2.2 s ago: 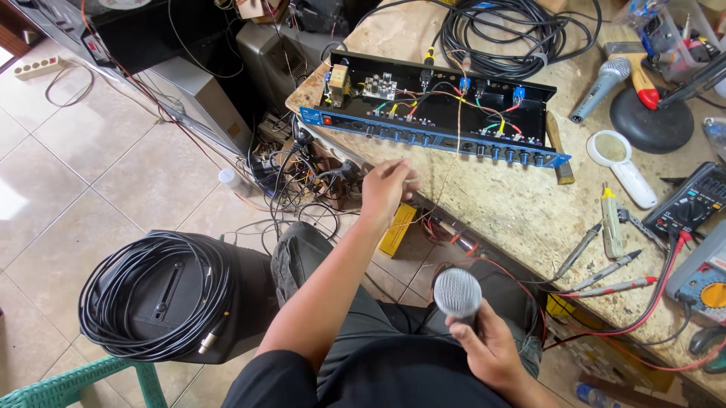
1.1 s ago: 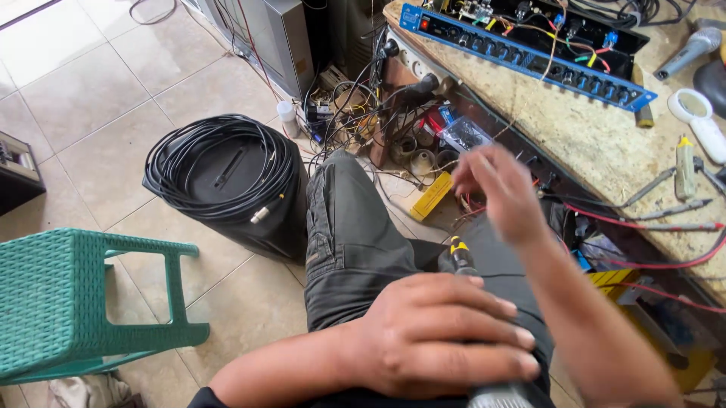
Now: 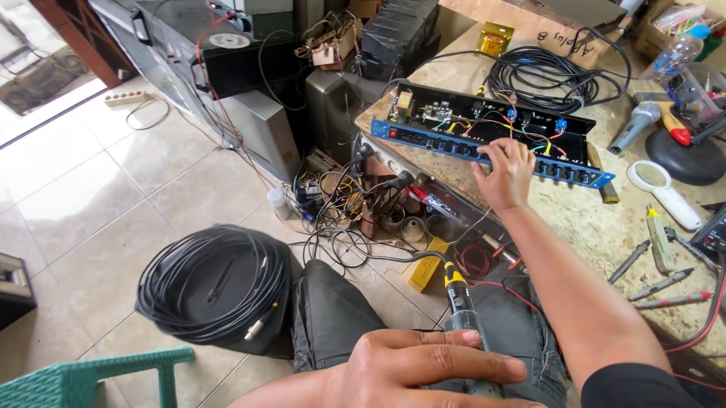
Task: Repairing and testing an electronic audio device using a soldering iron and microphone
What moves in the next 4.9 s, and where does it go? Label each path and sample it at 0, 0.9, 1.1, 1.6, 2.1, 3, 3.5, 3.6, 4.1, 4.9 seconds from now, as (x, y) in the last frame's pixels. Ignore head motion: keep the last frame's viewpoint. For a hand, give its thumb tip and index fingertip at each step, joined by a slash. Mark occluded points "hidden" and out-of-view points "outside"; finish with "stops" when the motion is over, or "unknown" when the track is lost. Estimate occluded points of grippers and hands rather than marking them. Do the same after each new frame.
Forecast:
dark-handled microphone with silver mesh head and yellow-trimmed plug: (474, 357) (510, 250) (514, 246) (512, 241) (506, 239) (500, 239) (491, 226) (492, 225) (492, 229) (515, 238)
left hand: outside/(524, 406) (505, 281)/(544, 286) (518, 282)/(549, 278) (514, 273)/(549, 272) (507, 273)/(540, 271) (496, 268)/(535, 270) (484, 252)/(527, 256) (491, 255)/(529, 256) (486, 256)/(529, 260) (514, 271)/(554, 271)
right hand: (474, 161)/(480, 150) (477, 164)/(475, 157) (474, 163)/(476, 159) (474, 164)/(477, 159) (472, 165)/(481, 156) (463, 161)/(478, 156) (423, 155)/(428, 149) (425, 153)/(427, 148) (446, 160)/(467, 135) (474, 163)/(475, 159)

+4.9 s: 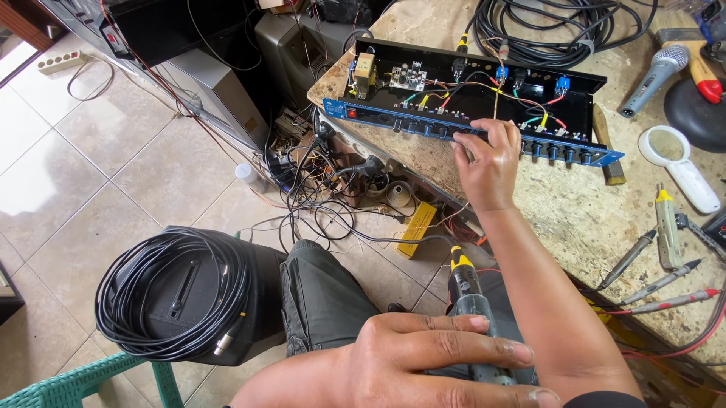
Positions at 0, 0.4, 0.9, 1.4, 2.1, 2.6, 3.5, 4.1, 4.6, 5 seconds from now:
dark-handled microphone with silver mesh head and yellow-trimmed plug: (482, 342) (475, 348) (473, 349) (476, 349) (481, 355) (485, 354) (467, 349) (426, 349) (462, 356) (455, 346)
left hand: outside/(534, 398) outside/(529, 407) outside/(527, 407) outside/(530, 404) outside outside outside/(519, 407) outside/(462, 385) outside outside/(493, 405)
right hand: (456, 141)/(456, 136) (453, 141)/(458, 136) (455, 140)/(459, 137) (456, 142)/(462, 132) (453, 143)/(465, 140) (452, 144)/(464, 141) (390, 136)/(392, 120) (398, 129)/(397, 119) (410, 133)/(407, 124) (407, 130)/(411, 125)

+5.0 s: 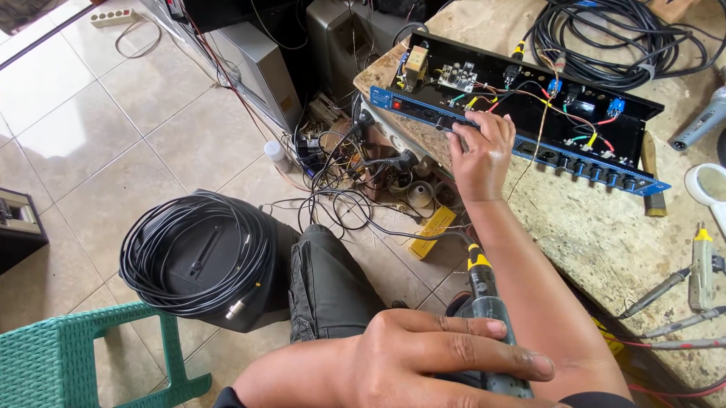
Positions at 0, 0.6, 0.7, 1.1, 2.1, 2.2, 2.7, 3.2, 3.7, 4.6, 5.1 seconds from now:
dark-handled microphone with silver mesh head and yellow-trimmed plug: (499, 346) (500, 343) (500, 343) (504, 346) (494, 352) (494, 351) (491, 349) (500, 367) (495, 366) (522, 338) (534, 337)
left hand: outside outside outside outside outside outside outside/(538, 407) (494, 403)/(541, 387) (491, 402)/(535, 388) (517, 360)/(550, 344) (528, 370)/(572, 361)
right hand: (449, 131)/(454, 126) (447, 130)/(457, 126) (447, 130)/(459, 125) (456, 134)/(470, 124) (470, 135)/(465, 128) (470, 135)/(465, 130) (462, 133)/(472, 133) (467, 136)/(467, 127) (476, 143)/(491, 120) (483, 141)/(494, 132) (487, 141)/(487, 136)

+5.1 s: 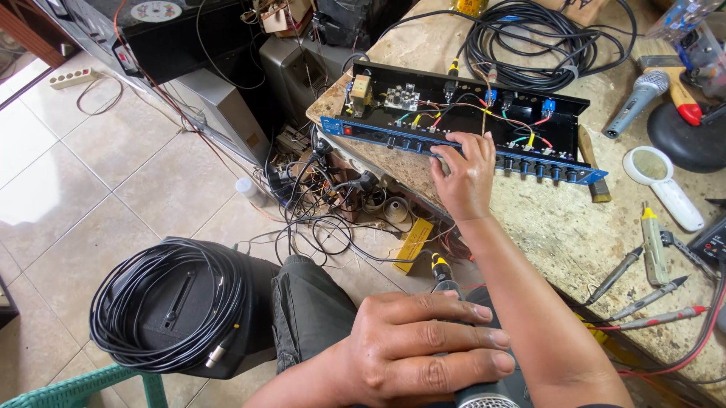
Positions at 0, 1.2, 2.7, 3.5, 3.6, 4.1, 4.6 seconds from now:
dark-handled microphone with silver mesh head and yellow-trimmed plug: (467, 345) (458, 350) (443, 361) (410, 370) (410, 369) (441, 383) (505, 370)
left hand: (463, 378)/(504, 362) (466, 406)/(509, 393) outside outside outside outside outside
right hand: (436, 156)/(435, 151) (432, 155)/(432, 151) (427, 158)/(438, 146) (404, 150)/(405, 145) (403, 151)/(406, 145) (399, 168)/(405, 160) (550, 226)/(554, 222)

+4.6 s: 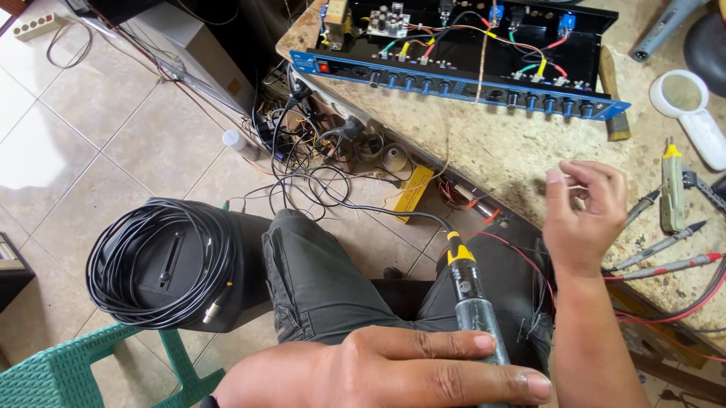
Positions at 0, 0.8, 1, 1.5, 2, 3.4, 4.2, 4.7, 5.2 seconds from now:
dark-handled microphone with silver mesh head and yellow-trimmed plug: (484, 349) (572, 321) (564, 286) (474, 198) (521, 164) (608, 180) (640, 143) (624, 146) (616, 144)
left hand: outside (576, 394)/(600, 387) (559, 301)/(557, 260) (489, 192)/(483, 185) (548, 156)/(524, 151) (242, 259)/(200, 259) (232, 260)/(197, 265) (232, 257)/(199, 262) (233, 256)/(201, 260)
right hand: (557, 171)/(562, 165) (544, 180)/(550, 175) (540, 181)/(544, 178) (528, 200)/(524, 191) (512, 216)/(518, 182) (609, 164)/(604, 170) (657, 169)/(597, 144) (641, 170)/(580, 149) (631, 164)/(576, 142)

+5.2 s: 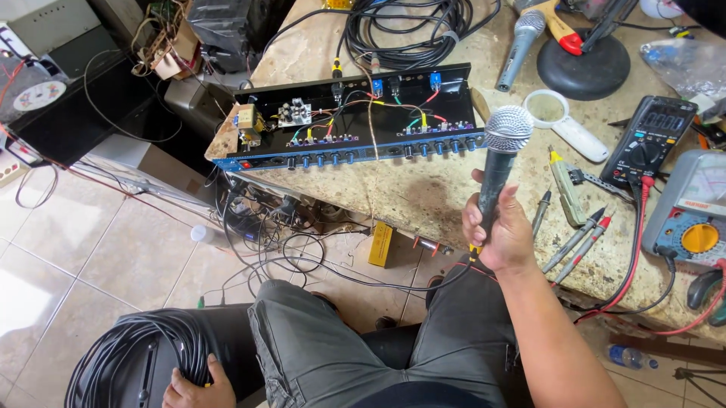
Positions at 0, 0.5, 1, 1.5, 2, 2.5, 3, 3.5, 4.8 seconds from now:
left hand: (209, 356)/(177, 370) (210, 359)/(174, 373) (213, 356)/(162, 377) (376, 161)/(378, 136) (377, 149)/(382, 145) (377, 148)/(382, 150) (241, 154)/(231, 140) (246, 159)/(247, 151) (240, 164)/(236, 145)
right hand: (513, 185)/(470, 175) (523, 183)/(478, 173) (525, 186)/(480, 172) (532, 182)/(484, 168) (521, 182)/(476, 169) (523, 179)/(478, 166) (512, 177)/(472, 168) (511, 177)/(473, 168) (505, 180)/(471, 169)

